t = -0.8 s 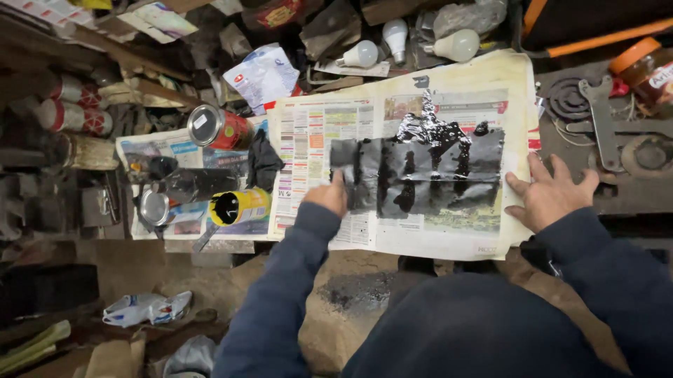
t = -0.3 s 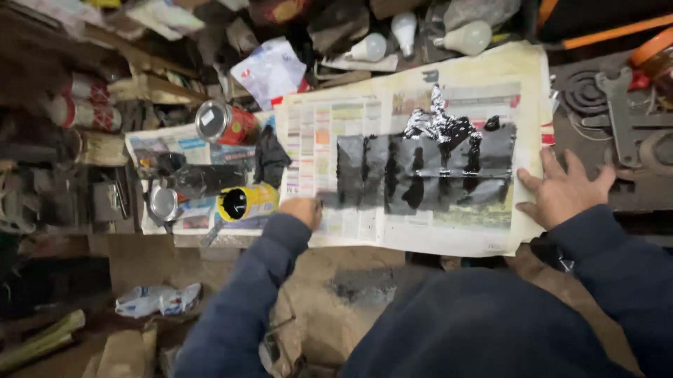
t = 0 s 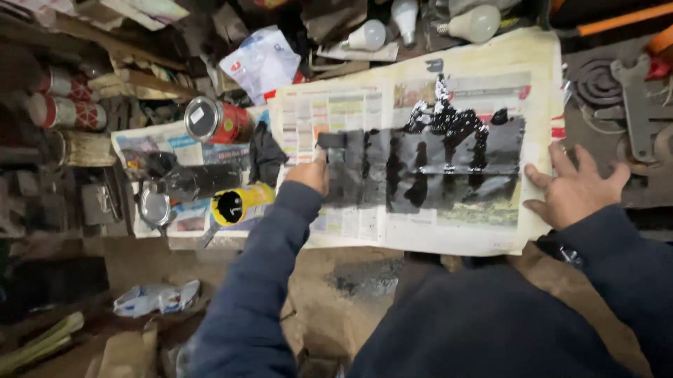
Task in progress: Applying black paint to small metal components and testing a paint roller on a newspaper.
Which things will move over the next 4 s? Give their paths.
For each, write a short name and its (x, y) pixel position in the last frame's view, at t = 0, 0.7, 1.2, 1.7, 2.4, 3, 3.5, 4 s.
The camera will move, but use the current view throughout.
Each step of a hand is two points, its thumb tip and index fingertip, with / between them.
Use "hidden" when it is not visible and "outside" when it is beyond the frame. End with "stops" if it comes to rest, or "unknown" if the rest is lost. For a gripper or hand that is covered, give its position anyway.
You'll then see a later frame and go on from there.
small paint roller with black handle: (325, 147) (327, 146) (328, 207) (342, 223) (292, 288) (265, 301) (291, 288) (344, 274)
newspaper sheet smeared with black paint: (410, 164) (410, 164) (410, 164) (412, 168) (338, 179) (335, 187) (366, 180) (395, 172)
left hand: (325, 171)/(322, 162) (329, 176)/(327, 162) (326, 230)/(323, 213) (340, 248)/(335, 227) (306, 318)/(288, 301) (279, 333)/(260, 318) (298, 322)/(281, 303) (345, 302)/(335, 283)
right hand: (533, 206)/(531, 172) (531, 208)/(530, 171) (523, 197)/(557, 178) (544, 179)/(553, 177) (330, 201)/(340, 191) (378, 188)/(385, 162) (419, 169)/(437, 174) (466, 185)/(473, 177)

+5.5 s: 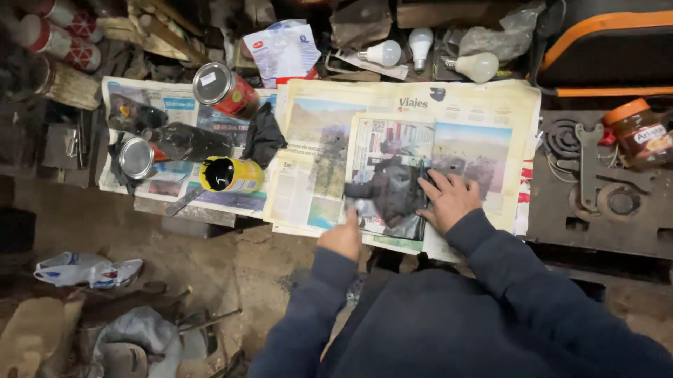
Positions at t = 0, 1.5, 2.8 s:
small paint roller with black handle: (354, 200) (362, 159) (367, 227)
newspaper sheet smeared with black paint: (389, 181) (389, 181) (405, 190)
left hand: (356, 226)/(350, 207) (340, 171)/(350, 153) (355, 251)/(351, 232)
right hand: (421, 215)/(421, 182) (430, 224)/(430, 189) (442, 174)/(453, 173)

